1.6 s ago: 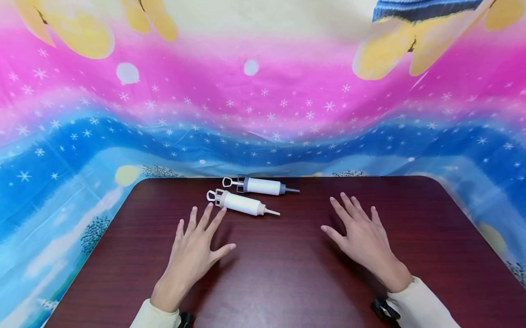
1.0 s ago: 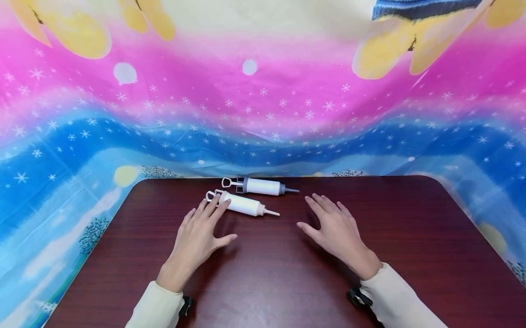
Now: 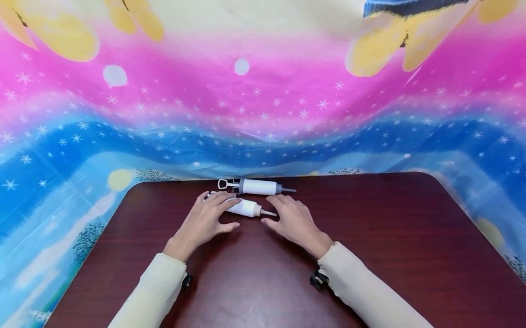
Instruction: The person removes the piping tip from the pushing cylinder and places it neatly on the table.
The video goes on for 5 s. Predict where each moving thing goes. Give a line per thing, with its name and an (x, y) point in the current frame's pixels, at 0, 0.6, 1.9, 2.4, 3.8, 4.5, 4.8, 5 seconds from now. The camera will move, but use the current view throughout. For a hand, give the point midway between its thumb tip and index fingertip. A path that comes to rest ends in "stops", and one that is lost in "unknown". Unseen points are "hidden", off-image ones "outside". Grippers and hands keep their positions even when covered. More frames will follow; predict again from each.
white piping cylinder with beige plunger: (241, 207) (241, 207) (238, 207) (240, 211) (249, 218) (253, 217) stops
beige screw collar: (257, 210) (257, 210) (257, 208) (260, 211) (277, 214) (281, 212) stops
thin beige piping tip: (269, 213) (269, 213) hidden hidden (287, 213) (293, 211) stops
left hand: (242, 213) (245, 209) (243, 207) (244, 211) (257, 219) (262, 218) stops
right hand: (267, 210) (259, 206) (254, 209) (257, 212) (272, 217) (278, 215) stops

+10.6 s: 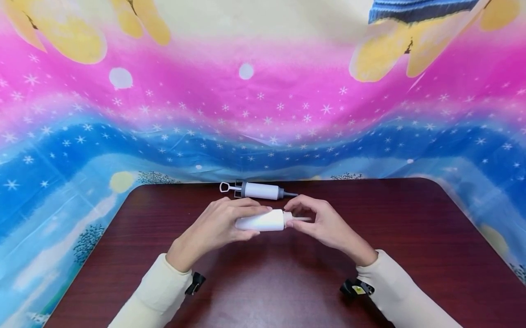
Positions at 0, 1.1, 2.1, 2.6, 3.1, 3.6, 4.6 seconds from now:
white piping cylinder with beige plunger: (260, 221) (259, 220) (260, 222) (260, 221) (258, 220) (256, 219) (245, 216)
left hand: (266, 223) (265, 223) (266, 224) (265, 224) (264, 223) (262, 221) (252, 216)

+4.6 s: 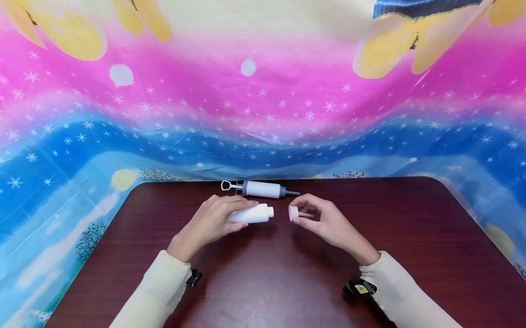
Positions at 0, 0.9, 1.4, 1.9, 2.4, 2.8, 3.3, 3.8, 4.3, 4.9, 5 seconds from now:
white piping cylinder with beige plunger: (247, 215) (237, 212) (235, 209) (235, 209) (235, 209) (228, 208) stops
left hand: (254, 214) (244, 210) (240, 207) (241, 207) (242, 208) (243, 208) (248, 207) (264, 210) (278, 213) (290, 217) (291, 217)

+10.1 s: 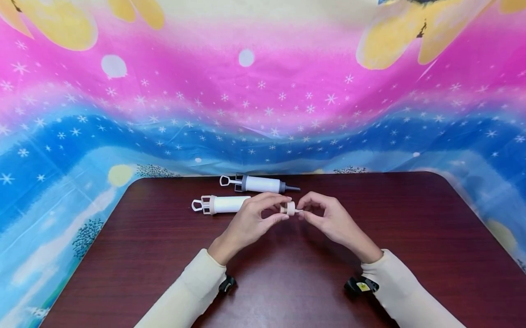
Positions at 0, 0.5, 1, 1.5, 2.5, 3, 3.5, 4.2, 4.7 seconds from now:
beige screw collar: (291, 209) (291, 209) (291, 208) (290, 207) (292, 207) (296, 206) (299, 205) (306, 204) (311, 203)
thin beige piping tip: (298, 210) (297, 210) (296, 209) (296, 209) (292, 209) (288, 209) (287, 208) (289, 207) (291, 207)
right hand: (300, 213) (301, 212) (299, 210) (297, 210) (296, 209) (300, 208) (304, 208) (309, 205) (315, 204)

